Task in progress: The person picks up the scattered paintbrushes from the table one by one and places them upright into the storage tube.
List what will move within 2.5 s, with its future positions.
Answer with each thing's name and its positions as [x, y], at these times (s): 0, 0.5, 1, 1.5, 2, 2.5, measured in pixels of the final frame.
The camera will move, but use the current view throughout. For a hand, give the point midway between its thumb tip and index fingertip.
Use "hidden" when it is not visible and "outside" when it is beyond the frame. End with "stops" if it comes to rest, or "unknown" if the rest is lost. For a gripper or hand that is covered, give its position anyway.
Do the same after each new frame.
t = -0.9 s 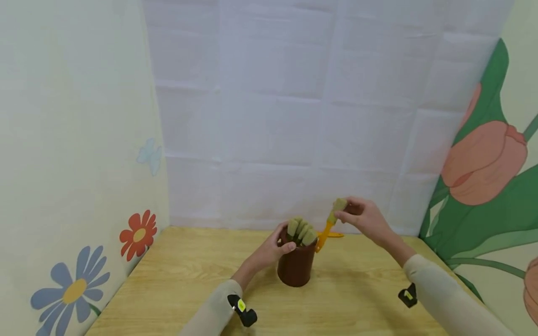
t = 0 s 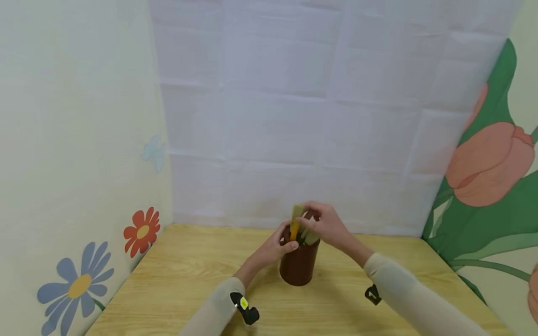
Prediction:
orange-handled paintbrush: hidden [333, 232] [333, 232] [333, 232] [333, 232] [321, 230]

